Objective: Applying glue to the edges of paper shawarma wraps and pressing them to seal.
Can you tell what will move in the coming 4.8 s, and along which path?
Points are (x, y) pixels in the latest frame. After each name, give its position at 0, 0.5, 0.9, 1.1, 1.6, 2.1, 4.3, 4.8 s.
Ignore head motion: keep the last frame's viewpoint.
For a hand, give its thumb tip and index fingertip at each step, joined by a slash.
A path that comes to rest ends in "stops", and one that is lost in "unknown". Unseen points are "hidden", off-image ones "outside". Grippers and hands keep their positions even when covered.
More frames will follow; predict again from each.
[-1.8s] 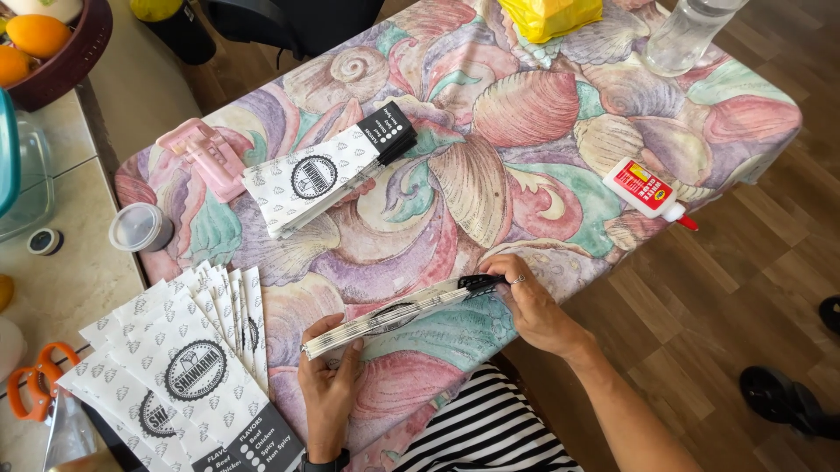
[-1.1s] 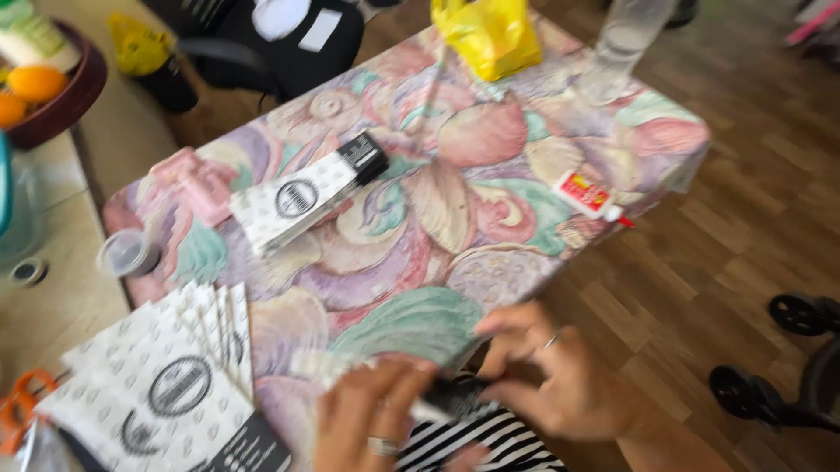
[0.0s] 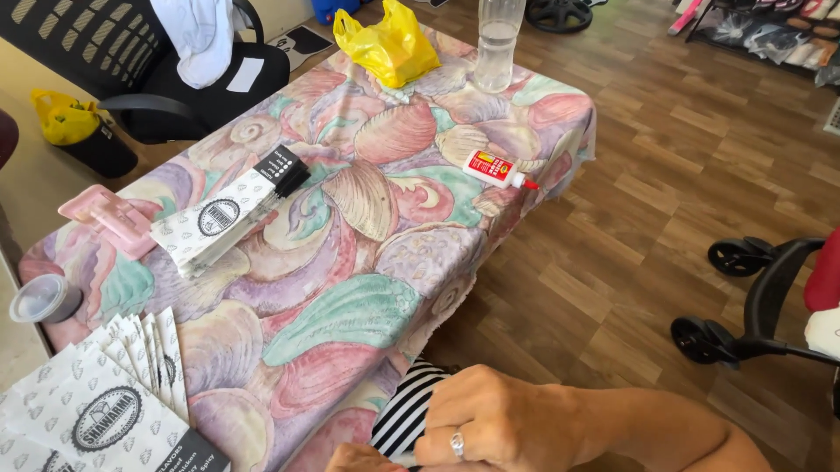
stack of folded shawarma wrappers: hidden (421, 471) outside outside (390, 425) (327, 353) (234, 203) (234, 203)
loose pile of shawarma wrappers: (98, 413) (98, 413) (98, 413) (98, 413) (98, 413) (98, 413) (118, 445) (163, 431)
right hand: (430, 468)/(447, 461) outside/(408, 438) (425, 453)/(441, 449) (464, 399)/(458, 413) (422, 367)/(408, 353) (401, 308)/(383, 279) outside unknown

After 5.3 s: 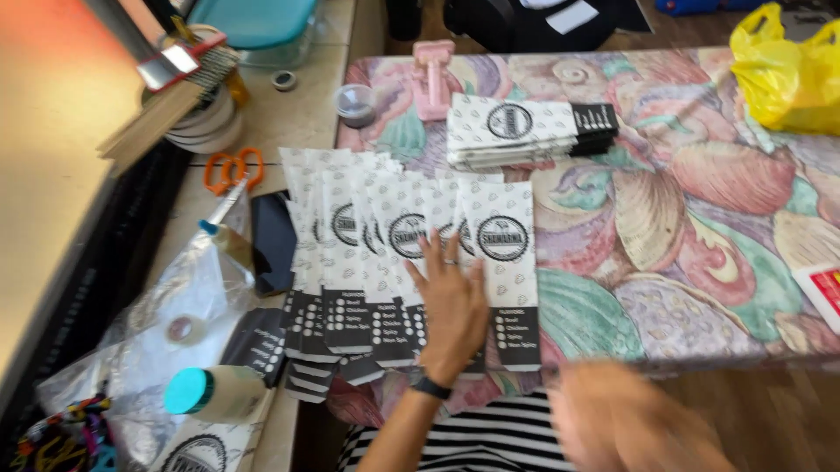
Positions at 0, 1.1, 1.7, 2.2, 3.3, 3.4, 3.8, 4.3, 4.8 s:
loose pile of shawarma wrappers: (387, 269) (385, 244) stops
shawarma paper wrapper: (507, 273) (550, 252) (554, 252) (644, 255) (685, 244) (685, 244) (685, 244) (691, 245) (707, 251)
shawarma paper wrapper: hidden (471, 246) (471, 246) (474, 246) (568, 254) (570, 254) (568, 255) (593, 255) (655, 253)
left hand: (485, 265)/(468, 242) (556, 360)/(552, 345) (541, 338)/(552, 334) (471, 354)/(504, 301) (583, 360)/(576, 345) (583, 357)/(577, 346) (563, 343)/(575, 338) (583, 348)/(605, 322) (648, 341)/(670, 320)
right hand: (554, 393)/(545, 385) (578, 358)/(574, 349) (584, 335)/(578, 329) (668, 345)/(661, 322) (596, 356)/(596, 347) (598, 354)/(596, 348) (598, 343)/(599, 339) (707, 332)/(710, 313) (724, 336)/(727, 318)

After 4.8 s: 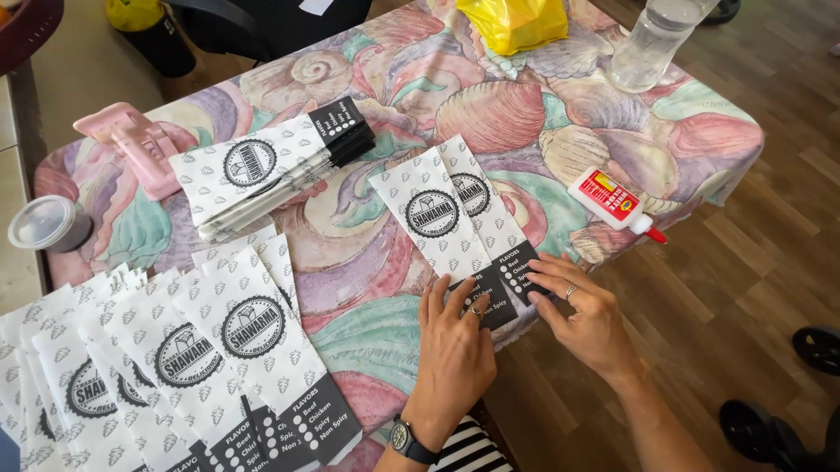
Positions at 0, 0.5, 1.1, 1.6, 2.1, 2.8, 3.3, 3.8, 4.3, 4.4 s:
shawarma paper wrapper: hidden hidden (344, 296) (331, 308) (335, 307) (362, 293) (410, 263) stops
shawarma paper wrapper: (272, 358) (272, 358) (272, 358) (272, 358) (272, 358) (272, 358) (272, 358) (283, 342) (322, 316) (323, 317)
shawarma paper wrapper: (203, 387) (203, 387) (203, 387) (203, 387) (203, 387) (203, 387) (203, 387) (203, 387) (244, 386) (246, 386)
left hand: (478, 330)/(487, 298) (487, 325)/(494, 294) (393, 396)/(374, 329) (381, 428)/(372, 399) (384, 402)/(378, 400) (397, 392)/(396, 353) (444, 356)/(447, 316) (307, 443)/(316, 360) (325, 401)/(311, 372) (319, 407)/(299, 380)
right hand: (531, 293)/(526, 275) (535, 293)/(532, 273) (472, 347)/(461, 327) (387, 427)/(373, 402) (394, 402)/(392, 394) (476, 339)/(467, 320) (494, 332)/(489, 311) (473, 348)/(467, 330) (369, 440)/(351, 409) (375, 436)/(358, 404)

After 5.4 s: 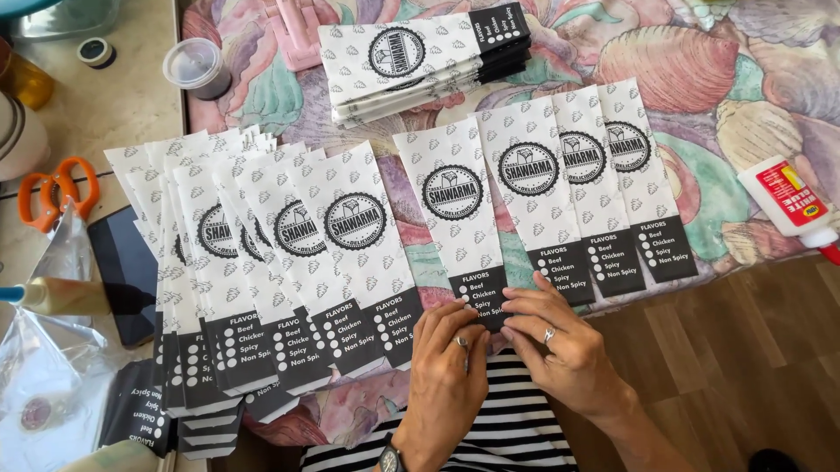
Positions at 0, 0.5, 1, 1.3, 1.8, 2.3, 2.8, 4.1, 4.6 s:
shawarma paper wrapper: (461, 227) (462, 225) (486, 216) stops
shawarma paper wrapper: (369, 256) (369, 256) (369, 256) (369, 256) (443, 230) (445, 230) (440, 231) stops
shawarma paper wrapper: (312, 265) (312, 265) (312, 265) (312, 265) (312, 265) (312, 265) (312, 265) (376, 246) (377, 246)
left hand: (487, 330)/(484, 330) (470, 327)/(484, 303) (501, 321)/(514, 293) (454, 325)/(469, 299) (462, 324)/(474, 272) (468, 348)/(462, 332) (464, 331)/(460, 323) (417, 350)/(407, 336) (412, 354)/(409, 344)
right hand: (504, 330)/(504, 326) (561, 314)/(544, 301) (571, 308)/(572, 289) (570, 312)/(571, 293) (521, 320)/(515, 307) (485, 351)/(482, 330) (481, 332)/(483, 330) (481, 333)/(460, 324) (427, 351)/(422, 339)

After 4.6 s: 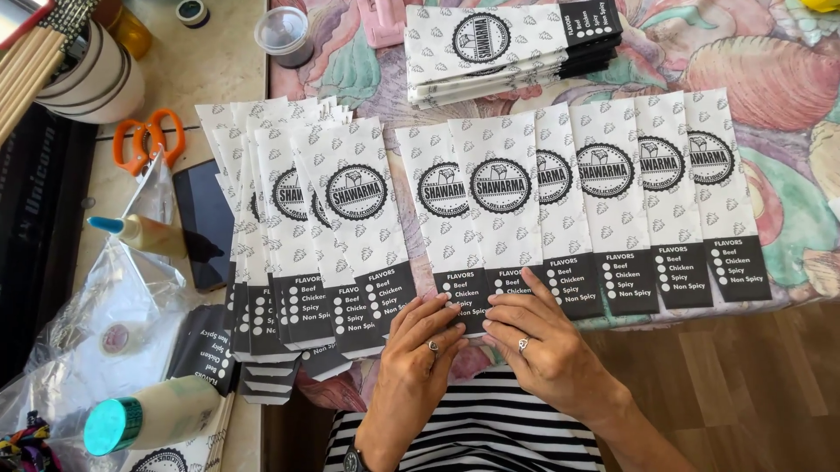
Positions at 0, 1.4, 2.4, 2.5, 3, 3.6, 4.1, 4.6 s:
shawarma paper wrapper: hidden (372, 220) (367, 220) (366, 219) (372, 228) (369, 232) (357, 235) (359, 239)
left hand: (468, 339)/(466, 329) (402, 299)/(384, 270) (385, 315)/(365, 286) (372, 320)/(349, 288) (393, 335)/(362, 299) (380, 342)/(367, 303) (378, 347)/(357, 307) (354, 354)/(356, 329)
right hand: (484, 338)/(482, 326) (490, 335)/(472, 318) (520, 324)/(517, 298) (519, 332)/(519, 301) (505, 343)/(508, 314) (403, 357)/(395, 326) (398, 359)/(390, 325) (373, 359)/(367, 339)

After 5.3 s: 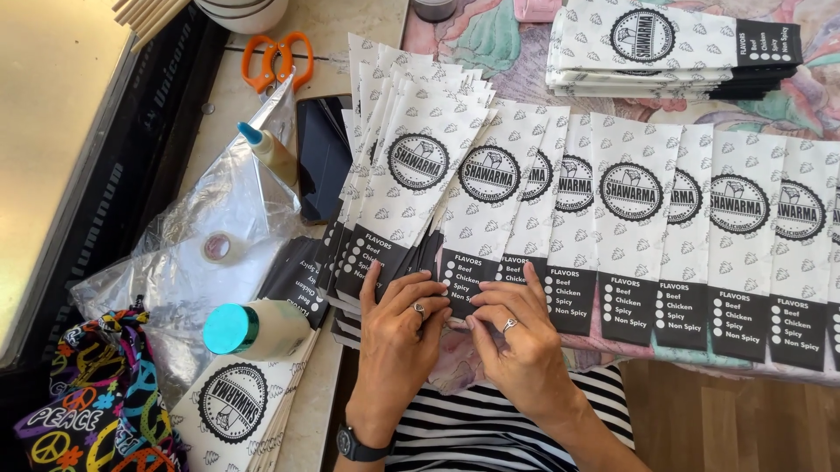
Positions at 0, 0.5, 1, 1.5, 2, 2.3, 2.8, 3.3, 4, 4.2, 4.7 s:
left hand: (450, 308)/(448, 311) (441, 306)/(447, 302) (461, 324)/(482, 304) (501, 331)/(504, 319) (495, 312)/(502, 300) (495, 315)/(503, 299) (497, 302)/(519, 294) (676, 329)/(674, 310) (829, 377)/(832, 350) (817, 381)/(834, 351) (813, 380)/(833, 351)
right hand: (469, 316)/(473, 319) (472, 319)/(471, 315) (535, 322)/(530, 303) (528, 338)/(527, 322) (528, 319)/(535, 316) (534, 316)/(533, 315) (630, 326)/(630, 309) outside outside outside outside

